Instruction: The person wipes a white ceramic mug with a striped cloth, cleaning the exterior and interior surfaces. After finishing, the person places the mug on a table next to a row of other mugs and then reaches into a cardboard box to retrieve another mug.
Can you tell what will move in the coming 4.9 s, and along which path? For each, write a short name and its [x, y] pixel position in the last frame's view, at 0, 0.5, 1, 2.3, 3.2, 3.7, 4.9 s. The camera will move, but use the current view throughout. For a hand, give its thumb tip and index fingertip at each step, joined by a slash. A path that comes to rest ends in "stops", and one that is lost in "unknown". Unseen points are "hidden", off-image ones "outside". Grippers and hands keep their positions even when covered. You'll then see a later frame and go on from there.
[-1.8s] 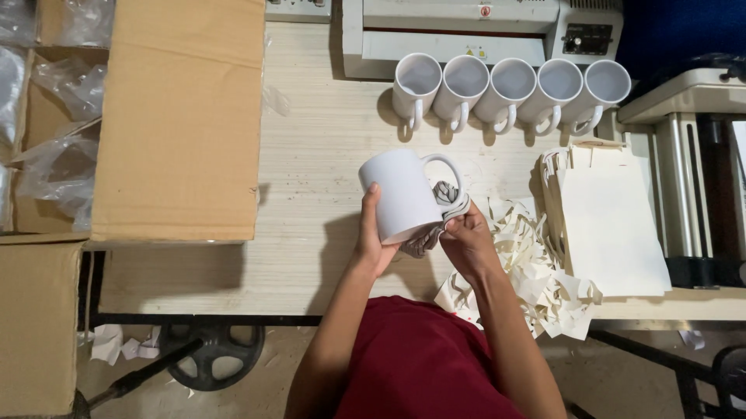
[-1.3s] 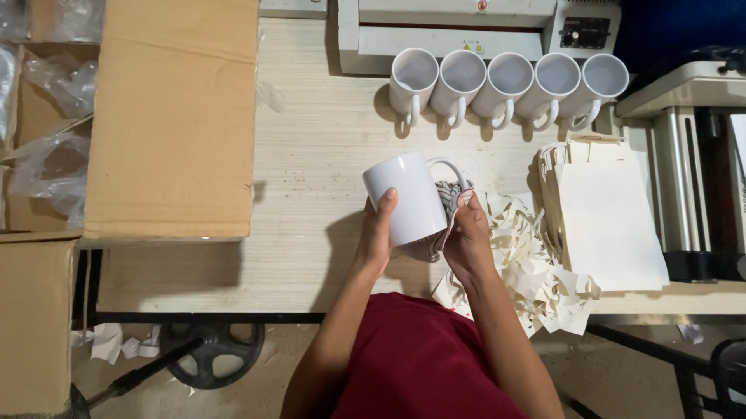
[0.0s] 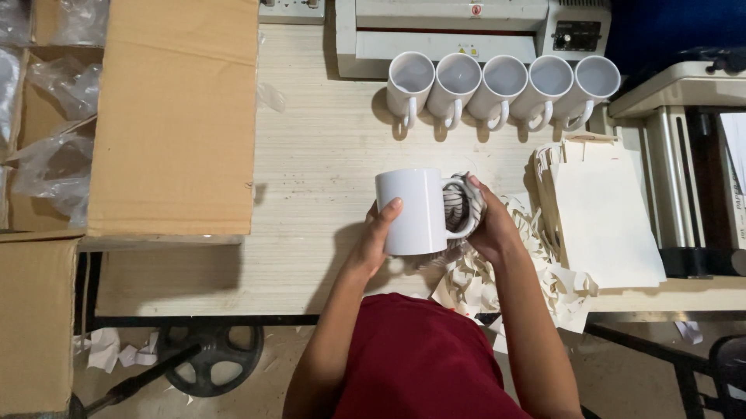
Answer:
white ceramic mug: [411, 212] [419, 218] [420, 216] [408, 203] [422, 219] [423, 221] [442, 222]
striped cloth: [463, 206] [462, 212] [462, 209] [454, 218] [469, 218] [458, 190] [481, 213]
left hand: [398, 204]/[402, 191] [421, 216]/[406, 186] [420, 216]/[410, 189] [383, 201]/[402, 188] [416, 220]/[413, 187] [421, 220]/[412, 186] [452, 246]/[424, 189]
right hand: [473, 177]/[452, 182] [457, 189]/[452, 188] [478, 193]/[451, 195] [458, 222]/[452, 209] [487, 187]/[460, 192] [465, 202]/[469, 187] [483, 205]/[480, 197]

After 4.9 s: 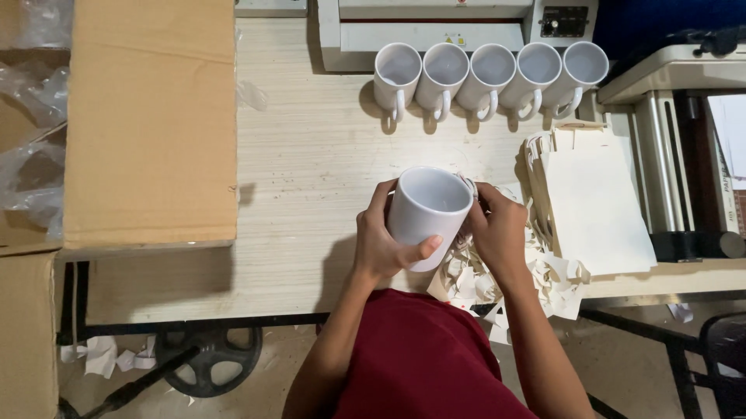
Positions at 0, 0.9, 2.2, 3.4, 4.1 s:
white ceramic mug: [428, 215] [408, 209] [401, 202] [383, 204] [389, 191]
striped cloth: [469, 204] [454, 230] [445, 223] [441, 189] [431, 190]
left hand: [439, 239]/[409, 182] [387, 212]/[402, 185] [392, 196]/[387, 176] [362, 189]/[403, 190] [364, 191]/[366, 171]
right hand: [470, 196]/[467, 188] [460, 226]/[454, 209] [450, 220]/[440, 219] [407, 240]/[401, 229] [404, 224]/[415, 189]

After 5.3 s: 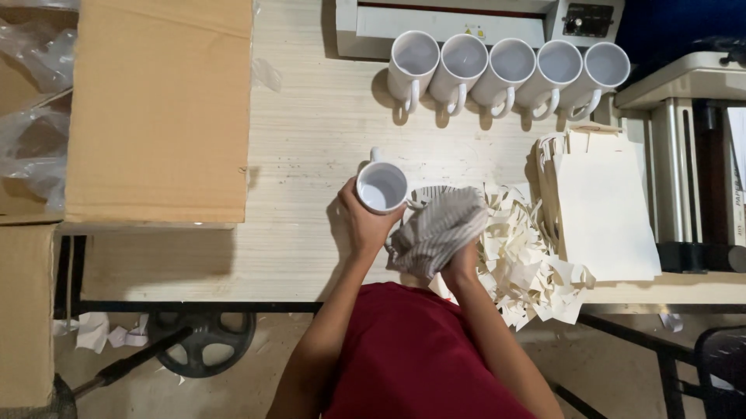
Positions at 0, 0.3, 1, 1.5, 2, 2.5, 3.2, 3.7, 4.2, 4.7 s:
white ceramic mug: [381, 190] [385, 194] [387, 194] [394, 191] [396, 214] [402, 187] [424, 187] [418, 164] [435, 158] [435, 184]
striped cloth: [438, 228] [426, 216] [428, 198] [424, 198] [405, 174] [425, 183] [467, 178] [453, 172] [457, 177] [472, 194]
left hand: [406, 206]/[356, 177] [397, 217]/[357, 180] [390, 211]/[366, 179] [391, 208]/[373, 175] [388, 211]/[379, 184] [404, 204]/[382, 167] [377, 159]/[387, 156] [377, 159]/[378, 160] [403, 169]/[400, 153] [431, 166]/[407, 141]
right hand: [473, 218]/[451, 212] [431, 205]/[417, 195] [412, 203]/[400, 216] [412, 201]/[407, 183] [384, 199]/[395, 191] [394, 211]/[420, 168] [450, 178]/[453, 164] [451, 153]/[445, 142] [452, 173]/[462, 150] [473, 166]/[454, 160]

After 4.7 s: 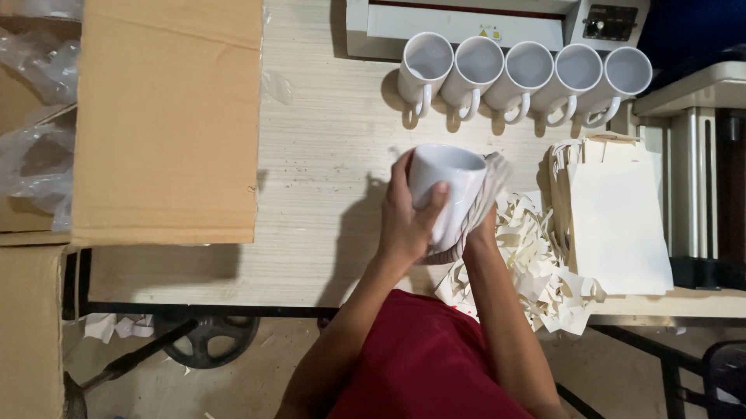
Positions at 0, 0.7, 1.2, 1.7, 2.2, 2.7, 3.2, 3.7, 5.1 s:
white ceramic mug: [444, 196] [424, 187] [423, 197] [426, 197] [420, 200] [426, 203] [426, 198] [420, 197] [420, 207]
striped cloth: [481, 204] [466, 184] [454, 194] [448, 220] [444, 223] [454, 229] [440, 238] [440, 227] [455, 205]
left hand: [442, 186]/[415, 152] [394, 173]/[397, 152] [428, 184]/[403, 150] [444, 190]/[403, 143] [432, 188]/[394, 148] [443, 198]/[402, 150] [457, 212]/[410, 143] [439, 200]/[401, 143] [435, 204]/[404, 152]
right hand: [484, 174]/[464, 166] [460, 188]/[460, 161] [432, 199]/[437, 173] [437, 221]/[429, 197] [432, 227]/[424, 189] [438, 233]/[428, 209] [434, 233]/[422, 216] [425, 246]/[424, 204] [433, 258]/[428, 210]

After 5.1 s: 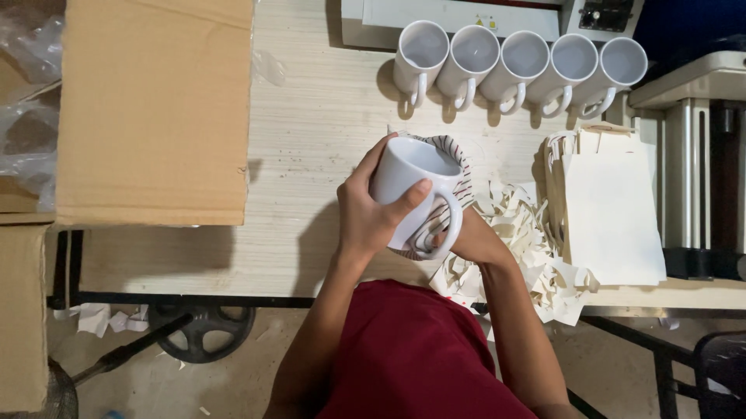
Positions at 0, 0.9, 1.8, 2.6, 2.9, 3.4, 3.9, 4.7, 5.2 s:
white ceramic mug: [413, 189] [409, 185] [418, 187] [409, 182] [414, 185] [400, 187] [408, 192] [387, 172] [399, 169]
striped cloth: [449, 192] [464, 178] [461, 185] [462, 176] [468, 177] [458, 198] [455, 208] [425, 175] [427, 190]
left hand: [426, 183]/[397, 136] [429, 183]/[389, 132] [439, 194]/[400, 133] [421, 181]/[385, 129] [423, 182]/[384, 134] [388, 165]/[379, 146] [354, 153]/[382, 153] [338, 154]/[383, 143] [346, 173]/[367, 149]
right hand: [427, 244]/[422, 198] [439, 213]/[434, 180] [428, 241]/[423, 192] [438, 205]/[429, 199] [439, 211]/[442, 192] [451, 210]/[438, 223] [479, 184]/[449, 181] [399, 225]/[399, 211] [394, 202]/[420, 154]

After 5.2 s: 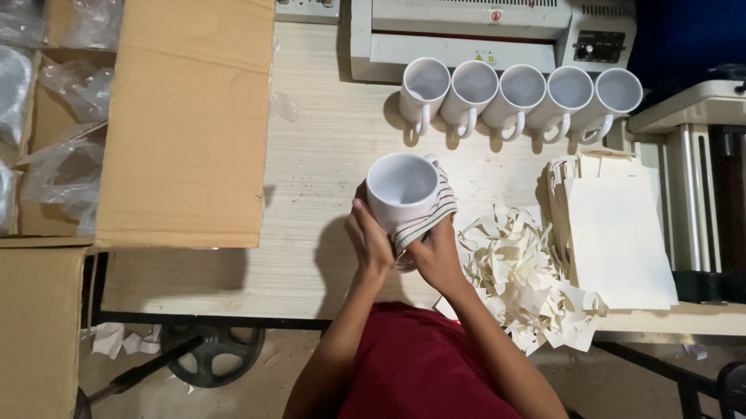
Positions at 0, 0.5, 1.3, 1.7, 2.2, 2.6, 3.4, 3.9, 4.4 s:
white ceramic mug: [403, 196] [418, 221] [430, 217] [429, 221] [402, 193] [389, 185] [402, 203] [391, 204] [395, 196]
striped cloth: [430, 215] [464, 221] [439, 267] [470, 213] [442, 185] [405, 235] [432, 200] [423, 226] [419, 215]
left hand: [354, 200]/[374, 177] [380, 247]/[379, 195] [430, 256]/[369, 175] [371, 240]/[386, 177] [425, 221]/[385, 167] [404, 205]/[366, 166] [385, 205]/[392, 203] [374, 202]/[380, 187] [387, 205]/[371, 182]
right hand: [399, 227]/[423, 181] [442, 220]/[441, 204] [483, 238]/[444, 222] [453, 249]/[448, 226] [441, 192]/[441, 191] [412, 204]/[404, 228] [425, 206]/[417, 186] [415, 235]/[407, 222] [398, 228]/[407, 209]

